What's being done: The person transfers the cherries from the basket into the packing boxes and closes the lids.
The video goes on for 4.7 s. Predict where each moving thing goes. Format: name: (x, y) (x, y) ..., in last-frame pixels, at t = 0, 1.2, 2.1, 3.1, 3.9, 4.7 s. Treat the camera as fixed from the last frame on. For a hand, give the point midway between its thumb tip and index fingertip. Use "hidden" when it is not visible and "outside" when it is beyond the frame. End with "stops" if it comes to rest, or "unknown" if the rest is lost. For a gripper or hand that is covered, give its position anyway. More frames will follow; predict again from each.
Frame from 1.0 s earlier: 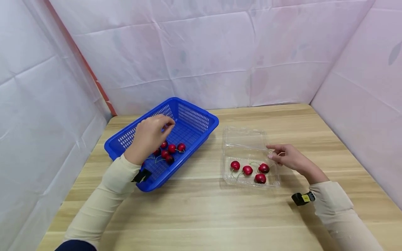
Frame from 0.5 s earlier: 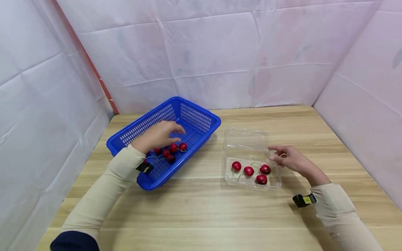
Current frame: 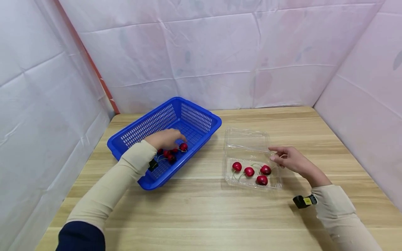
pair of red cherries: (180, 149) (180, 146) (179, 145) (176, 141) (165, 133) (172, 136)
left hand: (188, 147) (188, 150) (188, 149) (184, 144) (175, 136) (183, 137)

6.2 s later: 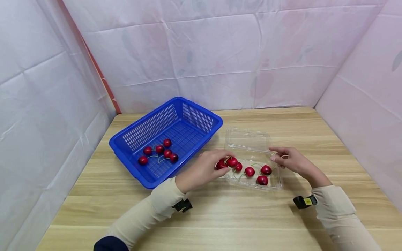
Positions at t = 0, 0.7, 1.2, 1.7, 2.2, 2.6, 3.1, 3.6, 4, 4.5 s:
pair of red cherries: (227, 163) (239, 169) (246, 171) (245, 179) stops
left hand: (239, 165) (250, 169) (252, 175) (251, 179) (250, 175) (253, 177) (258, 180) (253, 173) (230, 150) (205, 131)

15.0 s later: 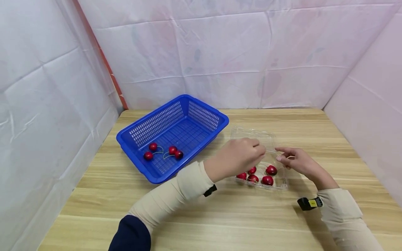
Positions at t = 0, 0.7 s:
left hand: (270, 156) (230, 128)

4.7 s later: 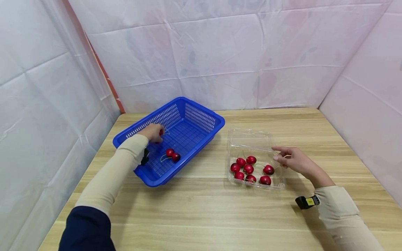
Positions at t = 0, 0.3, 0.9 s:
pair of red cherries: (160, 133) (162, 129) (165, 122)
left hand: (166, 139) (170, 132) (175, 124)

